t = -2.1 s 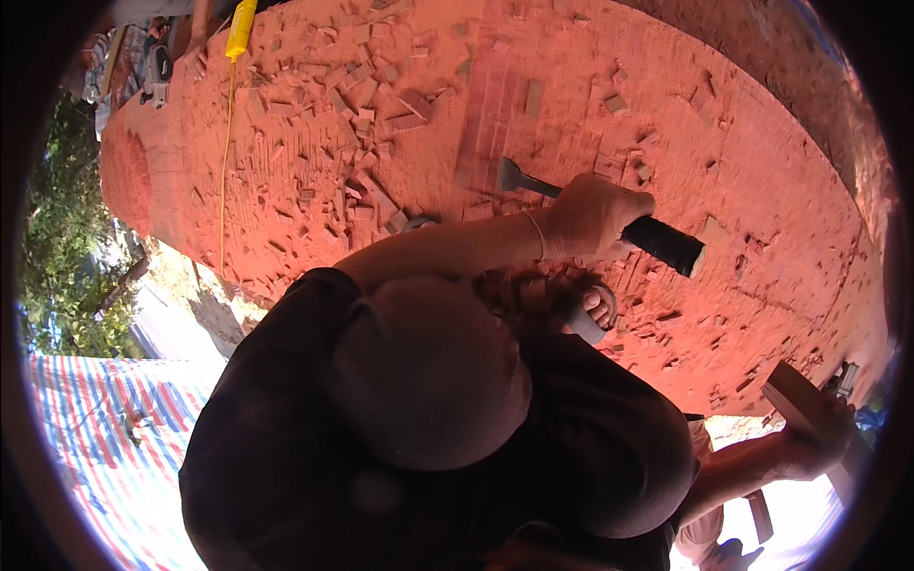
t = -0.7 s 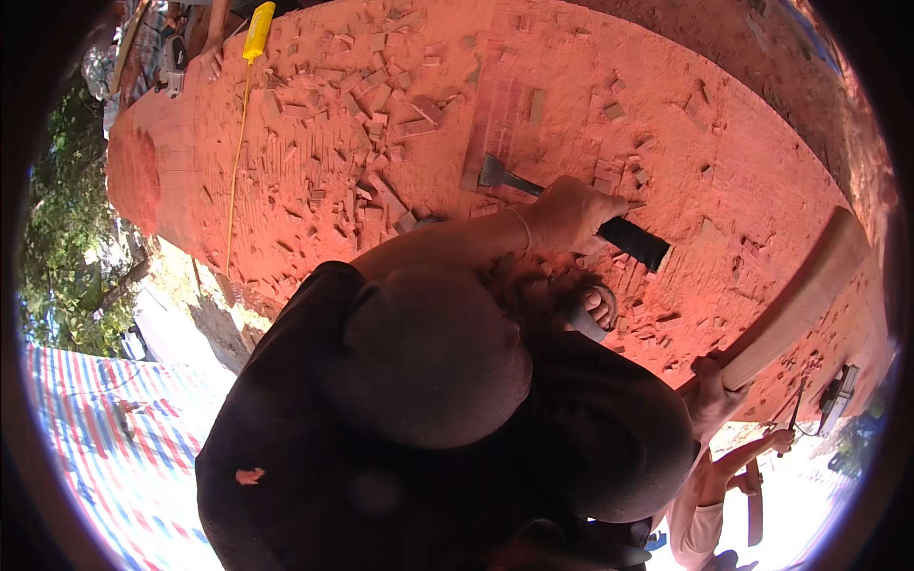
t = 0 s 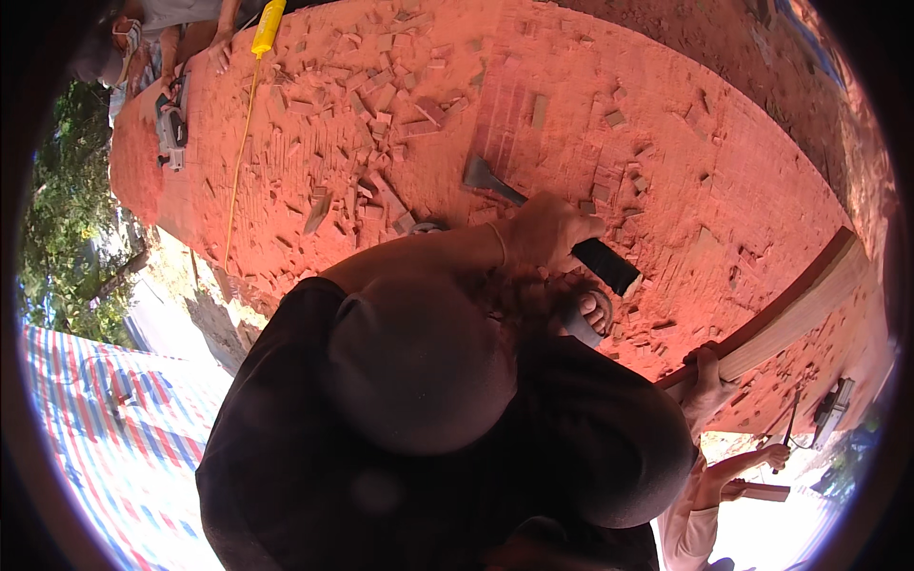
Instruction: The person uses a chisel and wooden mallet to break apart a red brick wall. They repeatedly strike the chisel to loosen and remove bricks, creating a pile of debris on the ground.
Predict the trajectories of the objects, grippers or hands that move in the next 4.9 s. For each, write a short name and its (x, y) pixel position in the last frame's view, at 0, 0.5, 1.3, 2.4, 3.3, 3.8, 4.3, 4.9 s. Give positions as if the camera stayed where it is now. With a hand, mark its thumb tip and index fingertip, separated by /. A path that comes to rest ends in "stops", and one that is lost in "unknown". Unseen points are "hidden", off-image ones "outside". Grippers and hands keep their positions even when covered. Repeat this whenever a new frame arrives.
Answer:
metal chisel with black-wrapped handle: (551, 228) (562, 202) (554, 217) (571, 169) (566, 152) (559, 158) (585, 147) (577, 143)
long wooden mallet: (771, 325) (784, 373) (714, 280) (821, 398) (691, 218) (736, 250) (774, 306) (829, 382)
left hand: (580, 256)/(588, 236) (591, 231)/(594, 210) (587, 242)/(595, 223) (607, 189)/(604, 172) (598, 166)/(593, 150) (588, 180)/(586, 159) (615, 173)/(618, 154) (615, 165)/(610, 149)
right hand: (704, 349)/(707, 347) (765, 337)/(758, 326) (651, 332)/(663, 327) (815, 379)/(811, 362) (660, 285)/(670, 271) (670, 267)/(680, 263) (727, 316)/(721, 320) (829, 370)/(825, 355)

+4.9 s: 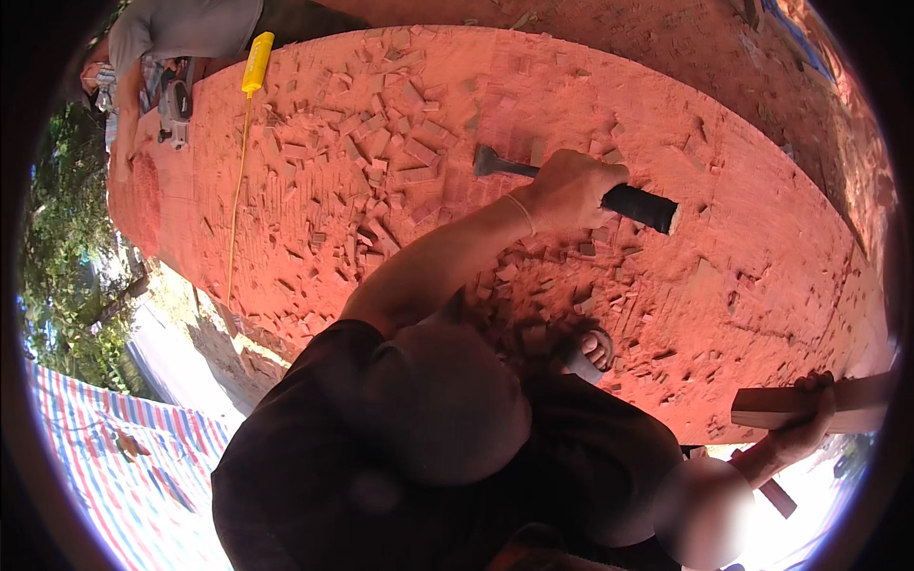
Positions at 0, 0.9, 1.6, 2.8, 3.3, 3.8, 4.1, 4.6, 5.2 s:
metal chisel with black-wrapped handle: (576, 187) (565, 178) (585, 144) (567, 134) (558, 134) (586, 157) (585, 141) (581, 144) (575, 149)
long wooden mallet: (825, 404) (794, 351) (756, 328) (677, 196) (663, 210) (805, 303) (833, 365) (845, 339) (801, 322)
left hand: (614, 208)/(609, 192) (598, 192)/(595, 178) (625, 164)/(620, 152) (606, 152)/(606, 131) (595, 151)/(596, 133) (617, 177)/(620, 163) (622, 160)/(613, 143) (614, 158)/(615, 140) (606, 167)/(607, 151)
right hand: (825, 394)/(822, 378) (783, 318)/(775, 304) (700, 351)/(699, 355) (652, 259)/(661, 254) (632, 262)/(645, 256) (743, 330)/(744, 331) (853, 345)/(847, 317) (861, 299)/(848, 280) (780, 282)/(771, 269)

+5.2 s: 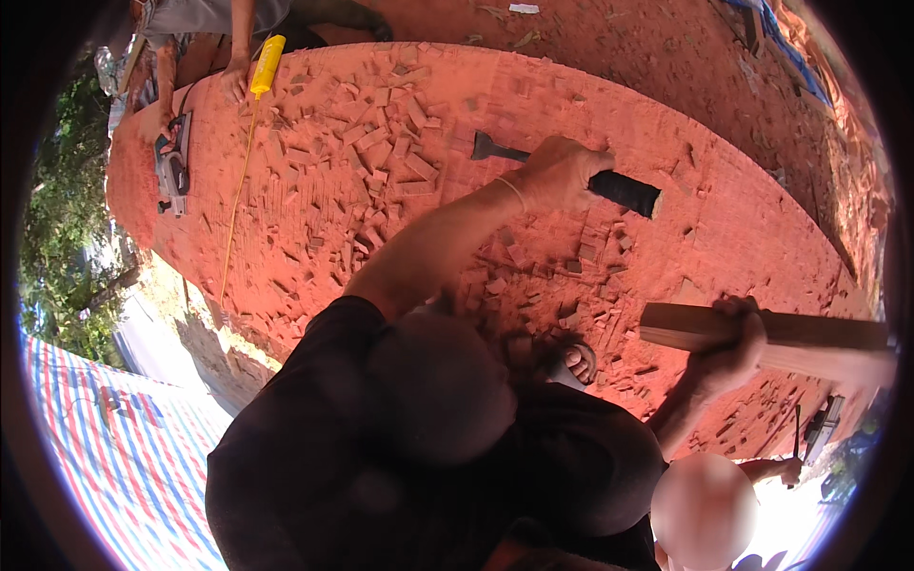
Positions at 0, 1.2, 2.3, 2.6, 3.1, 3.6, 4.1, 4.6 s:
metal chisel with black-wrapped handle: (567, 171) (671, 148) (575, 117) (576, 121) (573, 126) (563, 144) (595, 117) (588, 118)
long wooden mallet: (778, 338) (767, 343) (721, 226) (776, 259) (787, 298) (803, 286) (858, 355) (832, 261)
left hand: (596, 189)/(597, 174) (702, 174)/(698, 156) (617, 134)/(608, 116) (612, 138)/(606, 123) (609, 147)/(605, 130) (595, 180)/(599, 152) (628, 139)/(630, 123) (620, 140)/(619, 123)
right hand: (758, 301)/(750, 289) (713, 360)/(706, 355) (677, 273)/(687, 264) (738, 258)/(733, 248) (762, 272)/(756, 262) (698, 339)/(717, 318) (866, 332)/(859, 313) (810, 234)/(802, 231)

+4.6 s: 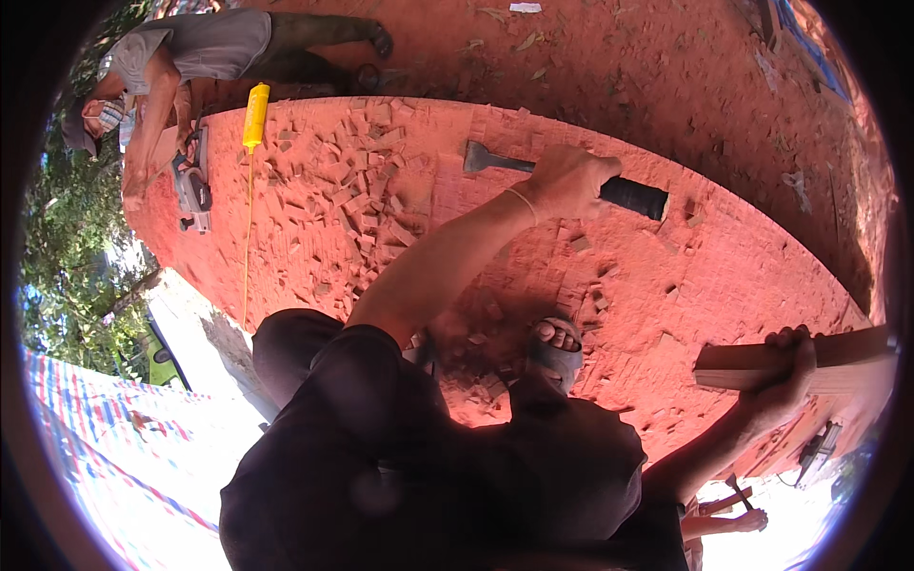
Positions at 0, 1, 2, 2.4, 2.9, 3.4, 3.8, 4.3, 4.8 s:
metal chisel with black-wrapped handle: (567, 177) (562, 163) (582, 143) (571, 154) (576, 130) (568, 137) (567, 125) stops
long wooden mallet: (807, 363) (774, 300) (808, 356) (824, 355) (794, 298) (795, 264) (836, 343) (808, 311) (815, 300)
left hand: (601, 199)/(601, 181) (590, 181)/(585, 165) (616, 165)/(616, 151) (604, 166)/(606, 152) (609, 146)/(608, 128) (600, 152)/(602, 134) (600, 140)/(599, 120) (593, 143)/(595, 127) (592, 150)/(598, 132)
right hand: (789, 331)/(784, 321) (722, 296)/(729, 287) (781, 337)/(777, 330) (850, 336)/(841, 310) (756, 282)/(756, 274) (735, 295)/(738, 288) (853, 317)/(845, 295) (790, 282)/(789, 271) (761, 305)/(751, 310)

